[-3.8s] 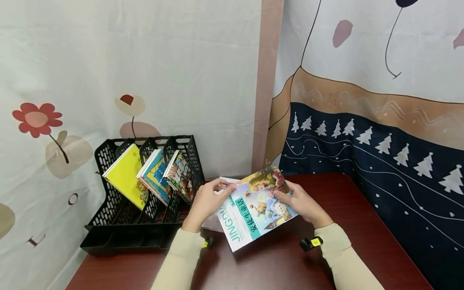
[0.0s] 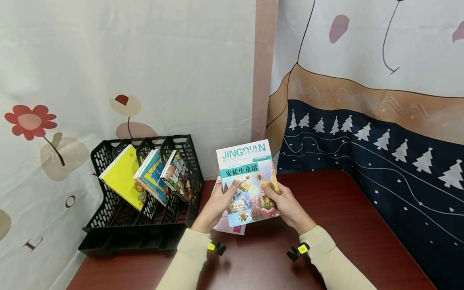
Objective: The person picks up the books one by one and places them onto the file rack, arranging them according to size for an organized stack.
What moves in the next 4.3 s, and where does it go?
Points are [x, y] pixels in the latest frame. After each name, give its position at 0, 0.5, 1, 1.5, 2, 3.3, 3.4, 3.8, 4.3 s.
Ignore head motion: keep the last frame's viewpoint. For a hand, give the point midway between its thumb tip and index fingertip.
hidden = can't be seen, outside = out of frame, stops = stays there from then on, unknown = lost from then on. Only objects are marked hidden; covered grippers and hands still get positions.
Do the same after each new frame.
white and teal JINGDIAN storybook: [248, 183] [246, 194] [237, 193] [203, 193] [161, 198] [67, 198] [70, 194] [87, 183] [94, 182]
left hand: [233, 180] [228, 181] [219, 178] [185, 181] [141, 187] [44, 198] [49, 196] [71, 183] [81, 180]
right hand: [256, 184] [252, 191] [251, 195] [235, 210] [200, 208] [182, 201] stops

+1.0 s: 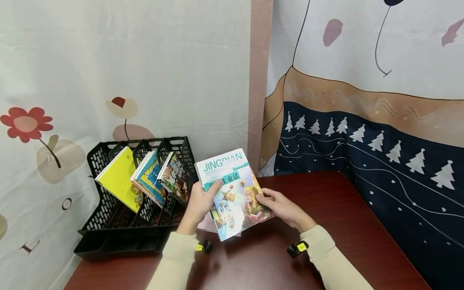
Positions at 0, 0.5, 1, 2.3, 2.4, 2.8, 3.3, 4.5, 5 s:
white and teal JINGDIAN storybook: [233, 194] [199, 195] [158, 199] [63, 200] [66, 196] [83, 184] [90, 183] hidden [107, 184]
left hand: [216, 179] [181, 183] [138, 188] [39, 201] [44, 198] [67, 185] [77, 182] unknown
right hand: [247, 196] [232, 211] [196, 209] [178, 203] [178, 203] [178, 203] [179, 203] [179, 203] [180, 208]

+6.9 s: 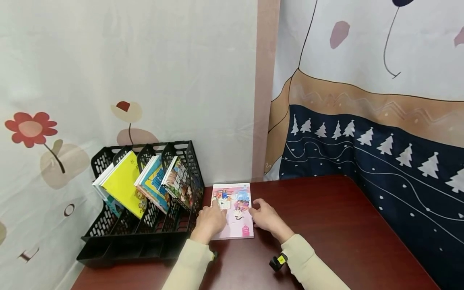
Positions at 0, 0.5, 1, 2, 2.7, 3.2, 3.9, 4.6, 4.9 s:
pink storybook: [232, 210] [239, 210] [245, 192] [240, 188] [252, 218] [258, 219] [255, 192] [246, 200] [248, 209]
left hand: [214, 208] [221, 206] [217, 193] [220, 191] [231, 209] [234, 204] [225, 187] [220, 190] [222, 195]
right hand: [244, 207] [245, 207] [251, 192] [256, 186] [266, 185] [263, 193] [270, 177] [268, 180] [260, 192]

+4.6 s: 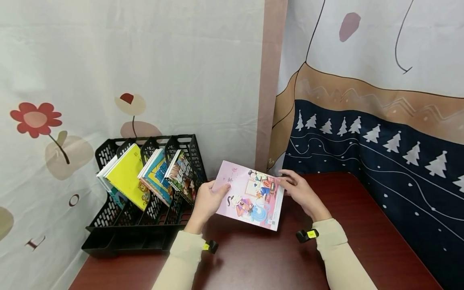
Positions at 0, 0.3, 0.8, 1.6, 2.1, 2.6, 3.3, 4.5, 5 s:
pink storybook: [249, 196] [250, 204] [252, 211] [252, 184] [240, 189] [234, 192] [202, 190] [88, 208] [56, 210]
left hand: [223, 185] [225, 190] [231, 194] [213, 168] [222, 174] [219, 176] [188, 179] [69, 204] [31, 200]
right hand: [271, 176] [263, 188] [258, 202] [261, 185] [249, 187] [247, 192] [220, 213] [183, 218] [184, 219]

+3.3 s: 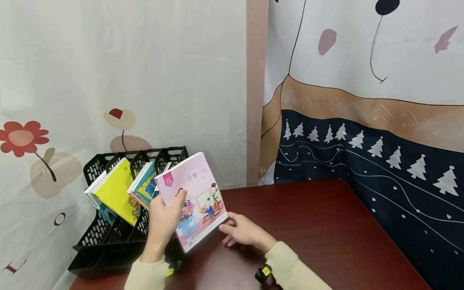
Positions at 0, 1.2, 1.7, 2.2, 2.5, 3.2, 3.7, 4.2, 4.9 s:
pink storybook: [192, 201] [74, 225] [41, 228] [56, 208] [71, 202] [93, 190] [103, 183] stops
left hand: [178, 190] [54, 221] [14, 219] [36, 209] [55, 202] [79, 196] [86, 197] unknown
right hand: [212, 223] [174, 231] [175, 231] [175, 231] [175, 231] [175, 231] [175, 231] [175, 231] [184, 228]

